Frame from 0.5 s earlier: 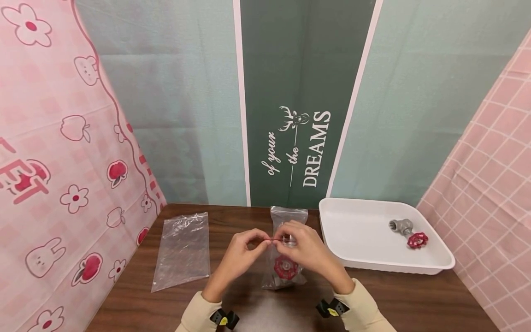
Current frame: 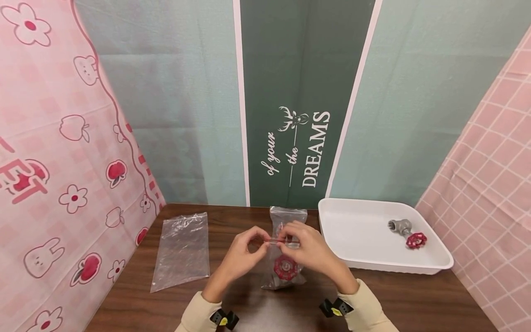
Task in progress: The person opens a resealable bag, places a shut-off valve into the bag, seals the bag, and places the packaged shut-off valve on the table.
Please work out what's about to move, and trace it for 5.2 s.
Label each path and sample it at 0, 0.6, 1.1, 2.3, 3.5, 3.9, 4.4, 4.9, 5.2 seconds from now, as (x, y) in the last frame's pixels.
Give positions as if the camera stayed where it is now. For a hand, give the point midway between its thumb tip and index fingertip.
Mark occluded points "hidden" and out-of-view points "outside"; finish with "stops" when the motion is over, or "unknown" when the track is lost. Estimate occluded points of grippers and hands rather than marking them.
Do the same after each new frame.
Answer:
left hand: (275, 245) (277, 248) (282, 250) (283, 251) (283, 252) (288, 254) (284, 249) stops
right hand: (284, 247) (283, 249) (287, 251) (285, 252) (291, 252) (293, 254) (291, 250) stops

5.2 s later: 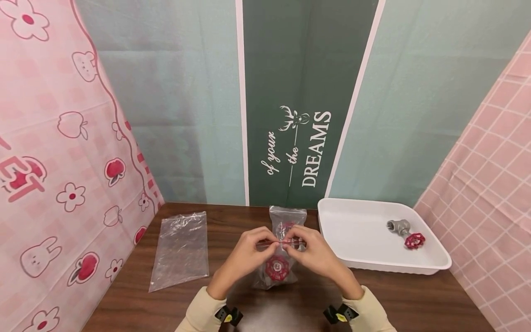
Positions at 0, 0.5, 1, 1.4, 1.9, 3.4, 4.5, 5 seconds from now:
right hand: (290, 249) (289, 248) (288, 247) (288, 248) (291, 246) (299, 244) stops

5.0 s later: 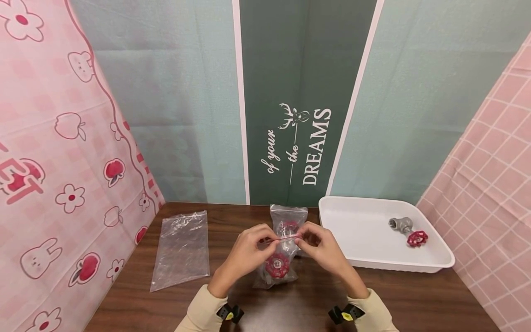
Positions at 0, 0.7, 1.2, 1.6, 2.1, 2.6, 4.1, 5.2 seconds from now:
clear zip bag containing a red-handled valve: (276, 263) (276, 263) (276, 262) (275, 260) (274, 258) (273, 256) (255, 244) (250, 231)
left hand: (284, 246) (283, 246) (284, 244) (279, 242) (271, 239) (275, 264) (256, 247) (250, 231)
right hand: (301, 242) (298, 243) (298, 242) (291, 246) (283, 261) (282, 259) (265, 257) (261, 240)

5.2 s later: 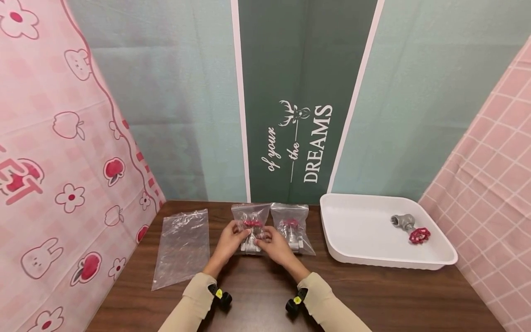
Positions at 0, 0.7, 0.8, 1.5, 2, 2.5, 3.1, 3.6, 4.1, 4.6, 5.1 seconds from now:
left hand: (251, 230) (252, 227) (252, 227) (248, 225) (240, 226) (225, 232) (209, 240) (180, 242) (163, 248) (157, 247) (161, 249)
right hand: (262, 238) (263, 235) (264, 235) (265, 234) (266, 234) (266, 234) (246, 247) (233, 257) (222, 256) (213, 255) (213, 259)

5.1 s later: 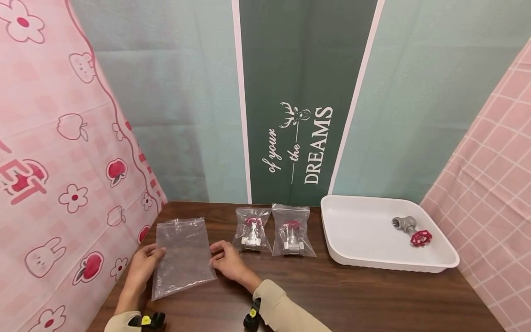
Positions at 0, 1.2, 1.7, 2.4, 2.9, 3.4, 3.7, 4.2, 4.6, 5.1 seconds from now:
empty clear zip bag: (183, 257) (202, 252) (220, 246) (246, 246) (264, 247) (274, 252) (279, 249) (286, 246) (282, 255) (287, 249)
left hand: (162, 249) (186, 243) (202, 242) (233, 238) (250, 242) (262, 245) (265, 243) (261, 236) (285, 238) (294, 234)
right hand: (213, 260) (228, 245) (245, 239) (274, 239) (291, 235) (303, 230) (309, 229) (315, 227) (308, 234) (311, 235)

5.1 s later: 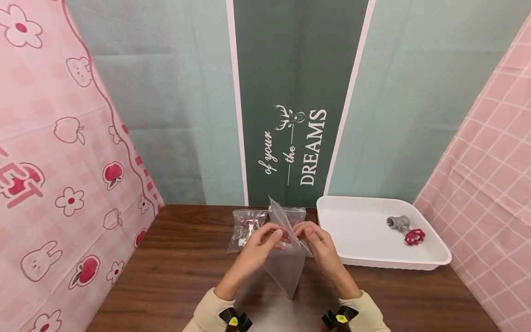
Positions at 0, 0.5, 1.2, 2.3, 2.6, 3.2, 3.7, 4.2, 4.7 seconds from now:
empty clear zip bag: (284, 249) (282, 258) (269, 261) (261, 251) (261, 253) (263, 261) (263, 264) (260, 264) (259, 268)
left hand: (290, 234) (293, 234) (290, 249) (274, 235) (277, 242) (280, 254) (270, 253) stops
right hand: (307, 234) (299, 236) (298, 235) (296, 237) (297, 238) (295, 238) (297, 239) stops

